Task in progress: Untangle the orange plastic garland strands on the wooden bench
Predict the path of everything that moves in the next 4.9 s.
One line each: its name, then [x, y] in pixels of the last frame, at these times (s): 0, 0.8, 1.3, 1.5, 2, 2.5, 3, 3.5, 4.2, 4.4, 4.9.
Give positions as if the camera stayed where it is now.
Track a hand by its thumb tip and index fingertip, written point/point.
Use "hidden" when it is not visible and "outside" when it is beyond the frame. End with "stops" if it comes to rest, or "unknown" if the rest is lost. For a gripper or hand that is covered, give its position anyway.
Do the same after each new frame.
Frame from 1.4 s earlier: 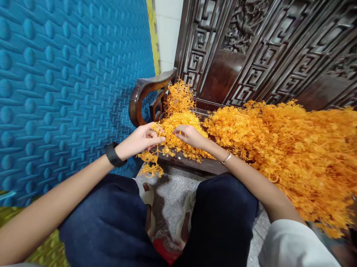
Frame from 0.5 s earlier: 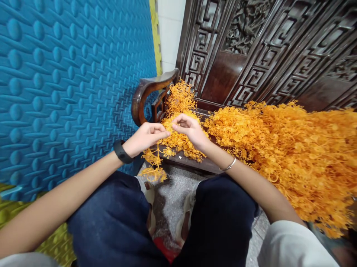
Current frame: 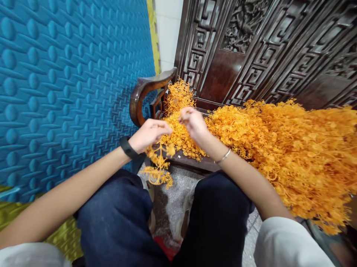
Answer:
orange plastic garland strand: [159, 162] [158, 162] [160, 160] [154, 161] [162, 158] [170, 155] [175, 161] [165, 171] [169, 163] [171, 160] [179, 149]
left hand: [174, 133]/[170, 137] [179, 142]/[173, 147] [177, 142]/[171, 146] [175, 142]/[170, 146] [176, 144]/[171, 141] [176, 141]/[163, 136] [175, 138]/[169, 145] [169, 147]/[161, 155] [176, 155]/[169, 158] [176, 147]/[170, 152] [174, 137]/[170, 139]
right hand: [187, 113]/[190, 110] [203, 122]/[201, 121] [204, 128]/[202, 125] [204, 128]/[203, 126] [183, 126]/[181, 124] [173, 140]/[174, 137] [176, 130]/[181, 130] [202, 115]/[202, 116] [192, 111]/[191, 111] [191, 112]/[189, 109] [173, 142]/[171, 139]

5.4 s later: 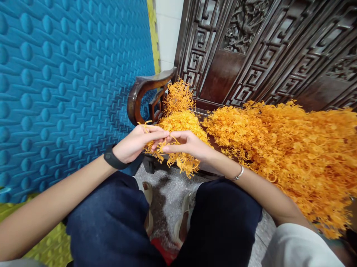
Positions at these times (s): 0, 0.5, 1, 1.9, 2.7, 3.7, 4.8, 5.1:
orange plastic garland strand: [177, 157] [175, 159] [176, 163] [181, 143] [187, 124] [171, 187] [151, 164] [143, 166]
left hand: [171, 134]/[167, 142] [171, 133]/[166, 140] [172, 139]/[166, 145] [181, 135]/[178, 137] [186, 97]/[189, 101] [192, 134]/[184, 137] [171, 133]/[161, 145] [158, 131]/[155, 144]
right hand: [162, 152]/[164, 150] [157, 148]/[164, 152] [159, 155]/[166, 158] [176, 126]/[179, 126] [190, 102]/[192, 103] [165, 145]/[163, 164] [182, 125]/[184, 130] [200, 114]/[200, 115]

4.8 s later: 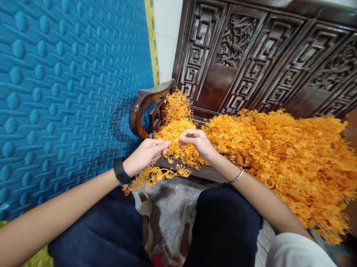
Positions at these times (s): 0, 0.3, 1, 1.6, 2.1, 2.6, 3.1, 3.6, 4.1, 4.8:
orange plastic garland strand: [153, 174] [146, 176] [156, 167] [154, 157] [165, 162] [168, 165] [160, 169] [155, 161] [161, 161] [167, 162]
left hand: [172, 143]/[163, 155] [160, 141]/[157, 154] [167, 133]/[176, 133] [157, 128]/[153, 115] [181, 147]/[175, 134] [176, 137]/[175, 144] [176, 154]/[173, 156] [166, 142]/[163, 141] [166, 138]/[159, 137] [176, 133]/[165, 146]
right hand: [182, 135]/[184, 139] [199, 123]/[198, 124] [183, 120]/[185, 115] [174, 140]/[176, 138] [169, 140]/[174, 139] [178, 131]/[180, 130] [190, 122]/[194, 122] [186, 117]/[187, 120] [162, 141]/[166, 141] [170, 135]/[175, 138]

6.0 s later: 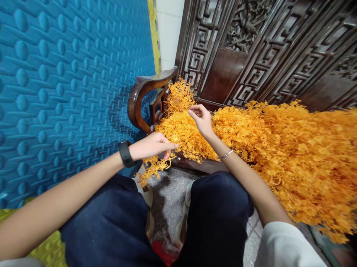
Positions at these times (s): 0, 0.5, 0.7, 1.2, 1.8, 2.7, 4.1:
orange plastic garland strand: [155, 165] [158, 165] [161, 163] [169, 177] [168, 168] [173, 156] [169, 144]
left hand: [181, 147]/[167, 161] [179, 141]/[170, 156] [179, 135]/[172, 149] [191, 150]/[178, 165] [193, 143]/[185, 154] [179, 119]/[180, 129] [168, 115]/[164, 125]
right hand: [189, 111]/[189, 110] [175, 133]/[181, 130] [177, 124]/[184, 125] [212, 106]/[216, 109] [195, 122]/[196, 121] [193, 126]/[191, 122] [163, 130]/[168, 124]

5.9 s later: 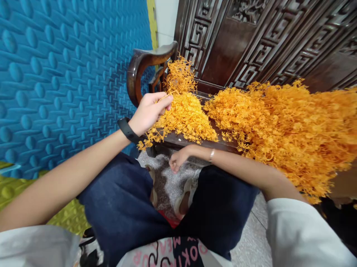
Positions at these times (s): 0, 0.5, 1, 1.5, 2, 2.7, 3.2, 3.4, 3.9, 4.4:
orange plastic garland strand: [155, 133] [164, 137] [157, 136] [156, 129] [155, 125] stops
left hand: [174, 97]/[168, 111] [190, 109]/[182, 122] [182, 106]/[175, 119] [174, 96]/[170, 108] [175, 94]/[169, 107] [168, 92]/[163, 105] stops

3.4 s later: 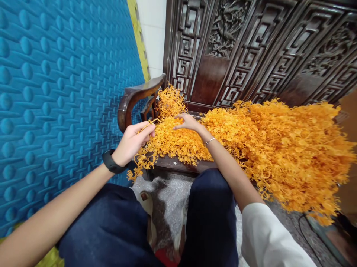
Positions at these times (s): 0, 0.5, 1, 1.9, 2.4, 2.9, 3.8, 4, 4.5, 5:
orange plastic garland strand: [143, 158] [145, 158] [145, 158] [143, 160] [144, 165] [143, 166] [145, 163] [139, 166] [155, 165] [161, 163]
left hand: [156, 127]/[153, 137] [155, 127]/[153, 138] [155, 127]/[152, 138] [152, 127]/[150, 138] [163, 140]/[156, 145] [157, 140]/[151, 144] [140, 122]/[143, 130] [148, 129]/[147, 134] [160, 147]/[156, 155] [162, 144]/[157, 151]
right hand: [173, 128]/[174, 119] [164, 136]/[166, 125] [175, 124]/[175, 124] [185, 158]/[185, 162] [181, 159]/[183, 162] [193, 168]/[196, 170] [154, 154]/[155, 150] [156, 148]/[159, 144] [156, 144]/[160, 140] [187, 117]/[188, 118]

